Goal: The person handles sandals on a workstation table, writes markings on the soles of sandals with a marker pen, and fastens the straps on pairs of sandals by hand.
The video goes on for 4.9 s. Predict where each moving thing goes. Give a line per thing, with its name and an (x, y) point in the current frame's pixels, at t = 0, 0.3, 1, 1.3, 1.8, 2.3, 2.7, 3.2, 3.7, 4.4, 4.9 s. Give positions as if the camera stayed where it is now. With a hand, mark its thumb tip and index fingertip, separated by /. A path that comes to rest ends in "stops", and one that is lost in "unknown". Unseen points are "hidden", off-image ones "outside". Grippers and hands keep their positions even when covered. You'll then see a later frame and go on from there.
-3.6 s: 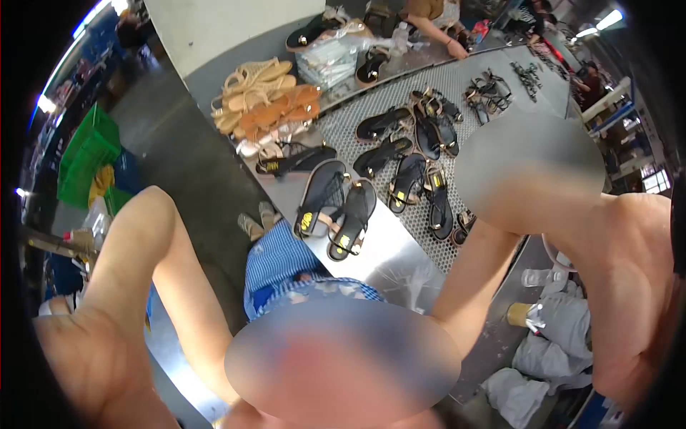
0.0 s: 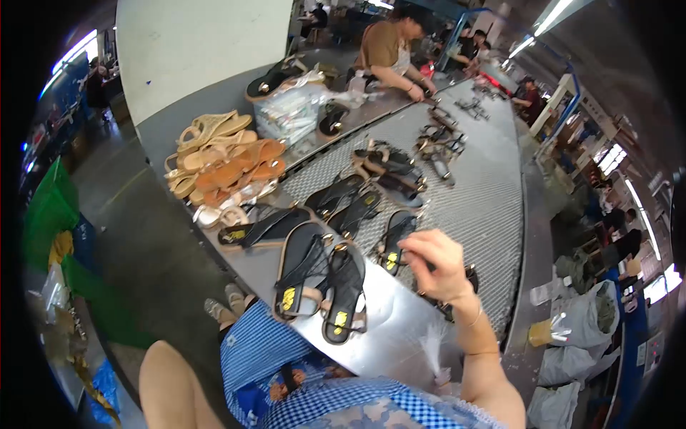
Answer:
black mesh sandal: (301, 270) (301, 270) (301, 270) (301, 270) (301, 270) (304, 274) (308, 276) (312, 271) (316, 266) (101, 303) hidden
black mesh sandal: (343, 292) (343, 292) (343, 292) (343, 292) (343, 292) (344, 287) (346, 286) (352, 281) (355, 276) (132, 327) hidden
black mesh sandal: (463, 290) (463, 290) (459, 219) (460, 208) stops
black mesh sandal: (425, 251) (425, 251) (425, 251) (425, 251) (425, 251) (425, 251) (425, 251) (425, 251) (425, 251) (412, 239) (369, 295)

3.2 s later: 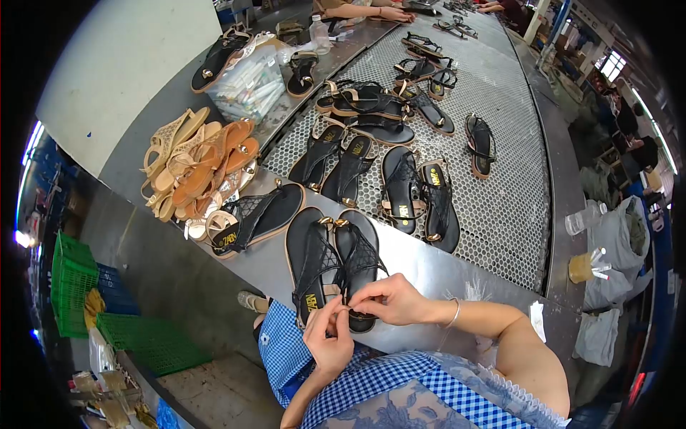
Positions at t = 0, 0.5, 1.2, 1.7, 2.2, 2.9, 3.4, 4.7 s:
black mesh sandal: (312, 263) (313, 260) (123, 379) hidden hidden hidden hidden hidden
black mesh sandal: (360, 265) (360, 260) (154, 391) hidden hidden hidden hidden hidden
black mesh sandal: (480, 145) (480, 145) (480, 145) (480, 145) (472, 160) (148, 360) hidden hidden
black mesh sandal: (438, 205) (438, 205) (423, 194) (386, 274) (315, 266) (127, 344) hidden hidden
black mesh sandal: (400, 188) (400, 188) (400, 188) (400, 188) (400, 188) (396, 188) (434, 156) (305, 268)
black mesh sandal: (348, 167) (348, 167) (348, 167) (348, 167) (348, 167) (348, 167) (348, 167) (466, 132)
left hand: (343, 311)/(342, 300) (343, 308)/(335, 296) (147, 408)/(132, 411) (377, 306)/(365, 278) (319, 301)/(348, 273) (179, 398)/(164, 371) (228, 323)/(217, 303) (308, 284)/(323, 273)
right hand: (359, 309)/(353, 304) (373, 286)/(370, 276) (465, 193)/(449, 184) (403, 239)/(391, 228) (491, 165)/(487, 155) (404, 194)/(415, 167) (456, 166)/(443, 146) (467, 110)/(461, 105)

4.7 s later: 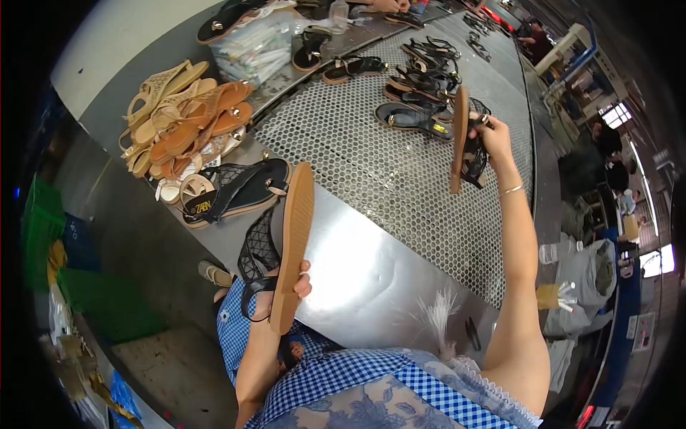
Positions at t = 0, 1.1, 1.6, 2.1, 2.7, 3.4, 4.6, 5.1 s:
black mesh sandal: (281, 247) (287, 250) (288, 248) (295, 258) (304, 241) (302, 240) (301, 233) (73, 355)
black mesh sandal: (468, 139) (354, 270) (354, 267) (355, 265) (366, 247) (363, 247) (364, 249) (89, 362)
black mesh sandal: (413, 118) (413, 118) (413, 118) (413, 118) (413, 118) (413, 118) (380, 155) (392, 180)
left hand: (282, 265)/(300, 255) (403, 349)/(421, 337) (300, 295)/(297, 288) (295, 301)/(292, 300) (318, 302)/(319, 287) (327, 302)/(315, 278) (350, 271)/(329, 232) (108, 417)/(94, 410)
right hand: (474, 118)/(469, 113) (408, 286)/(407, 288) (363, 294)/(359, 292) (368, 291)/(367, 290) (343, 303)/(340, 298) (345, 300)/(340, 297) (381, 173)/(383, 150) (395, 136)/(398, 144)

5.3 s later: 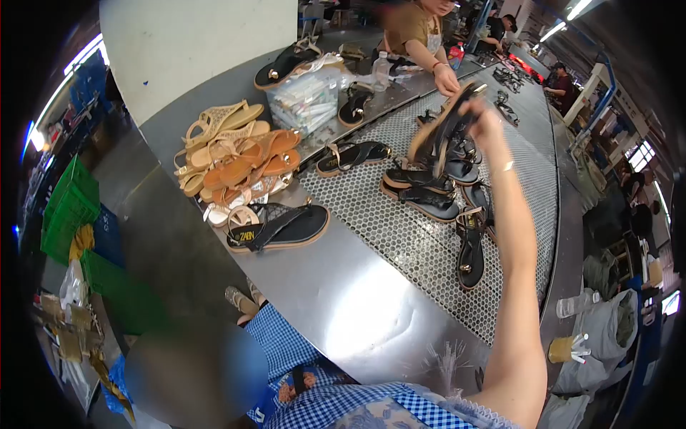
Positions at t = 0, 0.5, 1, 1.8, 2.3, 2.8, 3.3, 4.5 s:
black mesh sandal: (430, 203) (447, 140) (454, 137) (374, 292) (391, 326) (316, 324) (314, 321) (321, 295)
black mesh sandal: (416, 179) (416, 179) (416, 179) (416, 179) (416, 179) (416, 179) (416, 179) (384, 214)
small black thread snips: (479, 379) (479, 379) (479, 379) (479, 379) (477, 378) (448, 332) (359, 313) (456, 384)

